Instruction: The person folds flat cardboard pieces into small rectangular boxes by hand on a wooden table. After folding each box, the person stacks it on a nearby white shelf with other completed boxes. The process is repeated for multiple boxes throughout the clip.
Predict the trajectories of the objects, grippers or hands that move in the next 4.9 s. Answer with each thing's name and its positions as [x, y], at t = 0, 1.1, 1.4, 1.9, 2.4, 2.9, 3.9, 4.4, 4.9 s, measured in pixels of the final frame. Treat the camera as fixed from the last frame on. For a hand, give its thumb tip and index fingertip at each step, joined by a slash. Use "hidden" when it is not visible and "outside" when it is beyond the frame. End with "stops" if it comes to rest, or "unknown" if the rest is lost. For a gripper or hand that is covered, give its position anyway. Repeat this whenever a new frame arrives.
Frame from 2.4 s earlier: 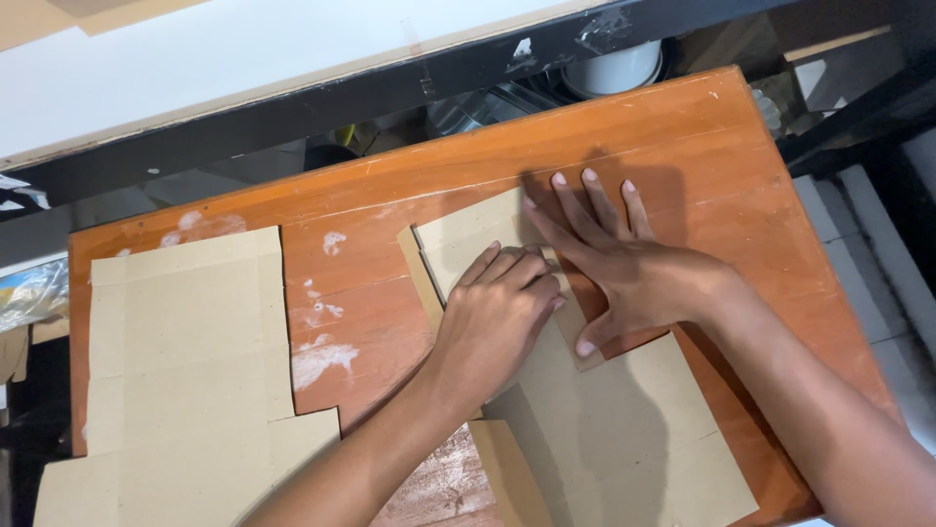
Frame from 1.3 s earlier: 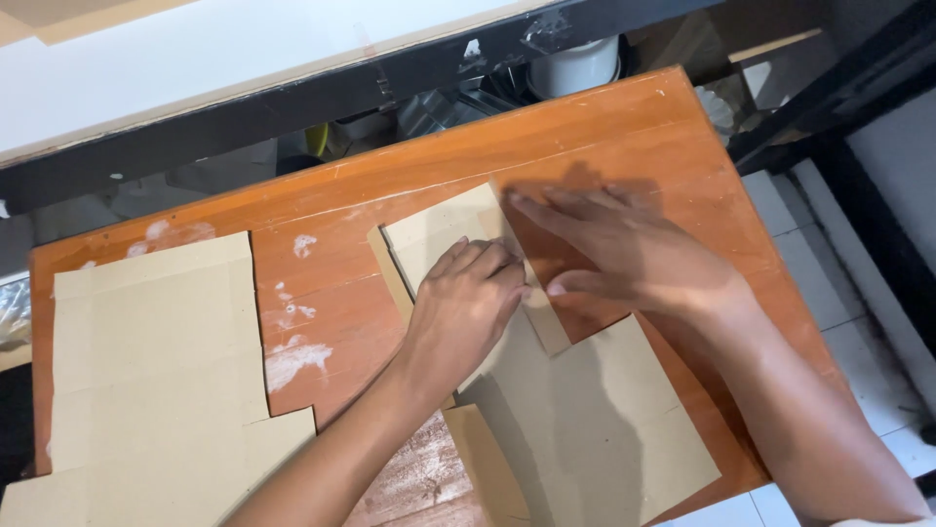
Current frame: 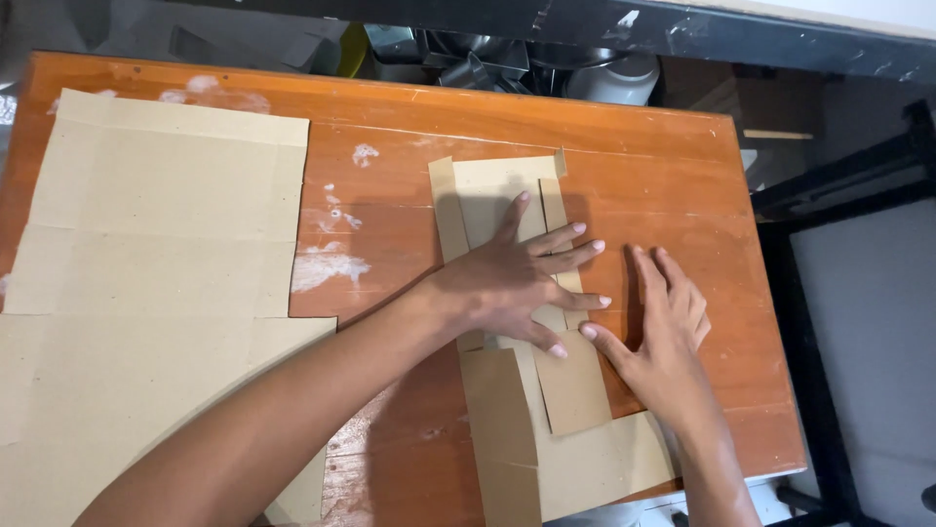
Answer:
brown cardboard box: [526, 337] [528, 339] [530, 335] [528, 314] [528, 313] [526, 311] [543, 324] [538, 317] [531, 298]
left hand: [567, 358]/[598, 311] [564, 356]/[604, 303] [575, 341]/[605, 300] [574, 353]/[606, 333] [561, 347]/[567, 353] [549, 347]/[573, 349] [570, 468]/[583, 398] [573, 520]/[509, 425] [504, 394]/[494, 330]
right hand: [582, 325]/[631, 250] [619, 517]/[681, 400] [648, 487]/[773, 411] [625, 440]/[620, 420] [626, 384]/[678, 298] [631, 370]/[691, 293] [639, 494]/[630, 333] [617, 429]/[622, 355] [606, 324]/[587, 277]

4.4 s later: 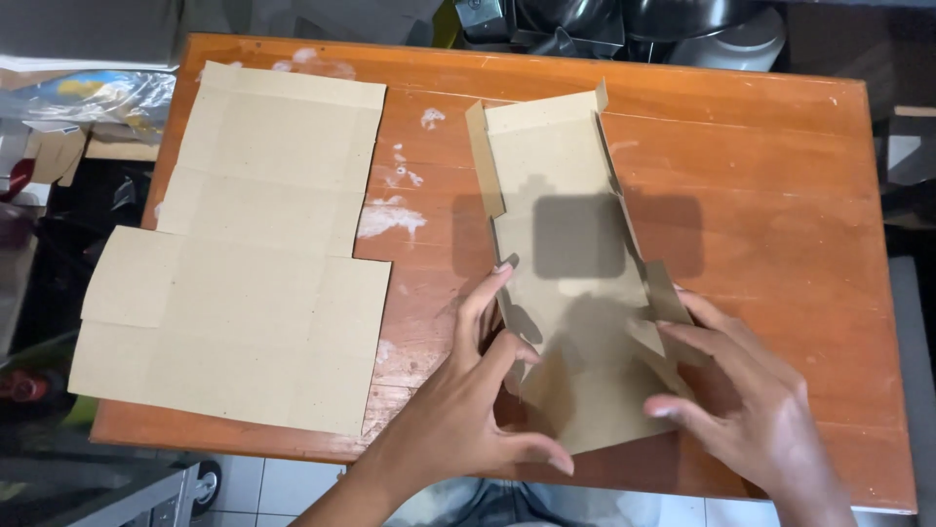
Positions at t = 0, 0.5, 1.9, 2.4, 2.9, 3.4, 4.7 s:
brown cardboard box: [570, 278] [567, 260] [552, 234] [563, 231] [566, 216] [612, 185] [625, 216]
left hand: [571, 473]/[525, 377] [525, 348]/[520, 283] [484, 303]/[441, 222] [483, 309]/[488, 224] [506, 307]/[454, 224] [545, 219]/[554, 204] [528, 217]/[532, 179]
right hand: [646, 406]/[664, 332] [648, 297]/[639, 250] [627, 300]/[633, 195] [632, 306]/[641, 193] [626, 268]/[633, 213] [673, 218]/[656, 189] [750, 218]/[811, 201]

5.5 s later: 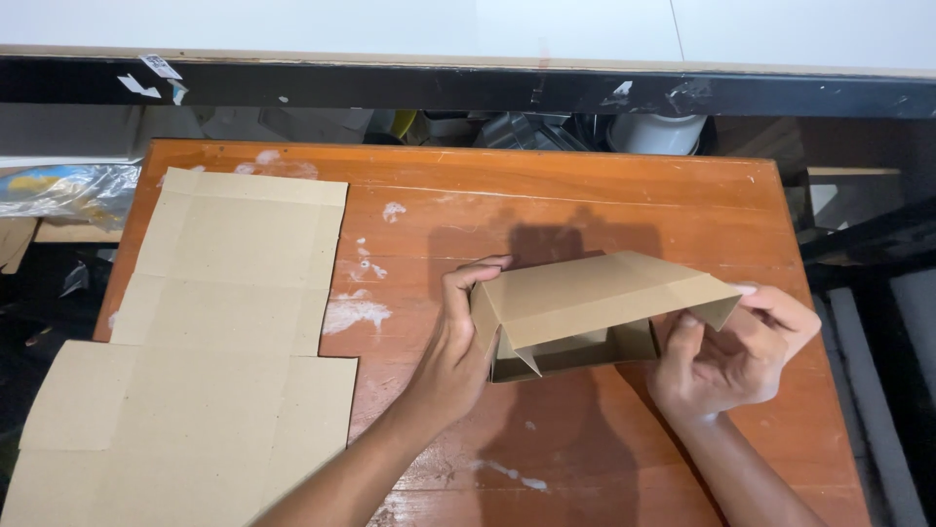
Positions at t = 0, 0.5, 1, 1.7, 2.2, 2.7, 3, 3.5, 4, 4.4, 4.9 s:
brown cardboard box: [592, 307] [587, 308] [562, 300] [556, 278] [549, 275] [541, 271] [536, 266] [535, 264] [535, 257] [531, 251] [529, 245]
left hand: [491, 320]/[495, 277] [476, 304]/[495, 278] [493, 317]/[491, 254] [475, 330]/[506, 275] [450, 316]/[488, 278] [460, 348]/[487, 280] [440, 312]/[478, 277] [439, 302]/[463, 259] [436, 296]/[463, 258] [472, 333]/[465, 278] [463, 309]/[466, 260]
right hand: [705, 308]/[717, 306] [701, 322]/[766, 281] [652, 324]/[639, 297] [641, 309]/[636, 292] [642, 319]/[626, 295] [625, 312]/[625, 289] [620, 327]/[619, 282] [602, 332]/[614, 292] [611, 316]/[616, 287] [596, 300]/[604, 284] [596, 299]/[606, 260]

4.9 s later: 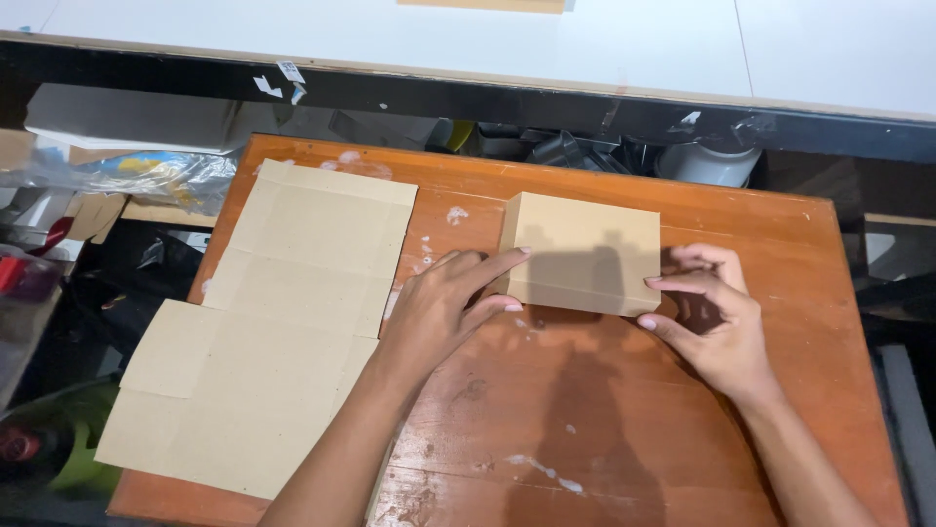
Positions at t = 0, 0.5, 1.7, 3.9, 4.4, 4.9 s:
brown cardboard box: [582, 253] [581, 249] [579, 250] outside outside outside
left hand: [516, 304]/[522, 261] [507, 283]/[515, 236] [506, 314]/[491, 225] unknown
right hand: [640, 310]/[654, 275] [641, 314]/[650, 286] [620, 346]/[679, 187] unknown

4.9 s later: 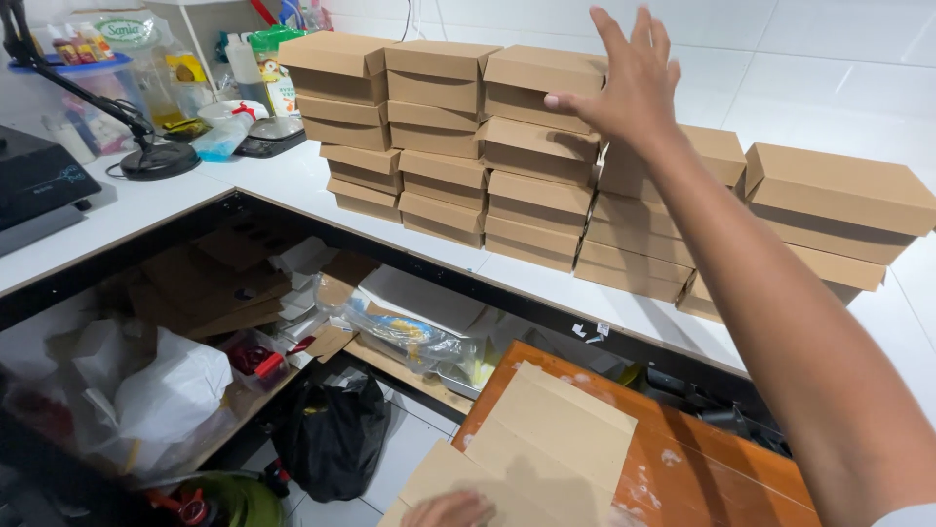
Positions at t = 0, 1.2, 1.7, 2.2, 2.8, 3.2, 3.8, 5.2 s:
brown cardboard box: [544, 85] [627, 35] [605, 48] [531, 125] [538, 144] [527, 160] stops
brown cardboard box: [538, 151] [551, 137] [490, 191] [421, 318] [313, 502] [383, 526] outside outside
left hand: [464, 509]/[483, 478] [492, 142]/[500, 101] [424, 134]/[439, 105] [343, 227]/[364, 210] [268, 454]/[277, 411] [335, 480]/[353, 461] outside outside
right hand: [546, 102]/[592, 16] [660, 47]/outside [641, 60]/[659, 9] [560, 133]/[567, 78] [553, 175]/[584, 136] [497, 179]/[506, 88] outside outside

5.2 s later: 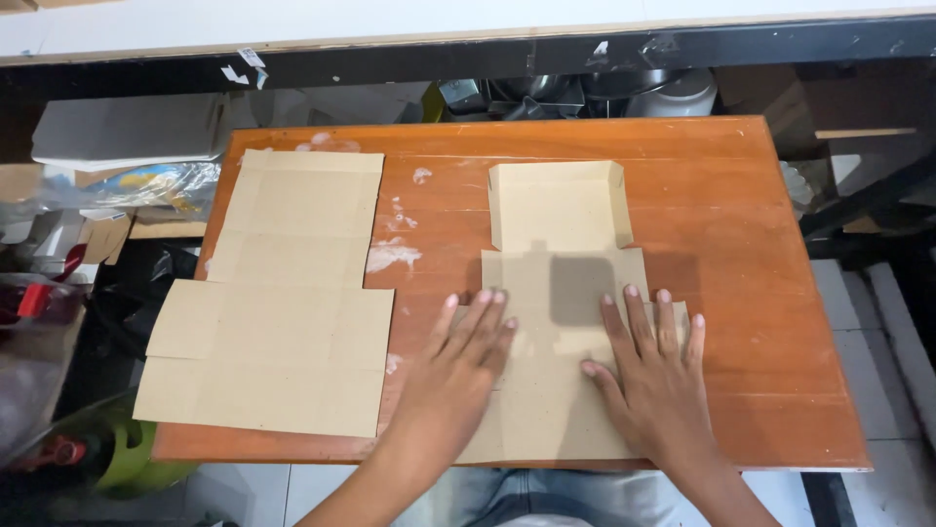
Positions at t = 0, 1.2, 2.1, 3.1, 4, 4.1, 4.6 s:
brown cardboard box: [563, 315] [559, 299] [568, 314] [566, 313] [579, 305] [575, 309] [573, 294]
left hand: [500, 372]/[517, 317] [539, 186]/[530, 157] [520, 336]/[521, 287] [561, 183]/[557, 152] [582, 426]/[582, 344] [555, 466]/[568, 374] [513, 409]/[504, 409]
right hand: [589, 367]/[609, 302] [559, 194]/[568, 160] [660, 325]/[681, 273] [561, 197]/[578, 155] [579, 434]/[567, 326] [571, 490]/[559, 368] [612, 419]/[605, 397]

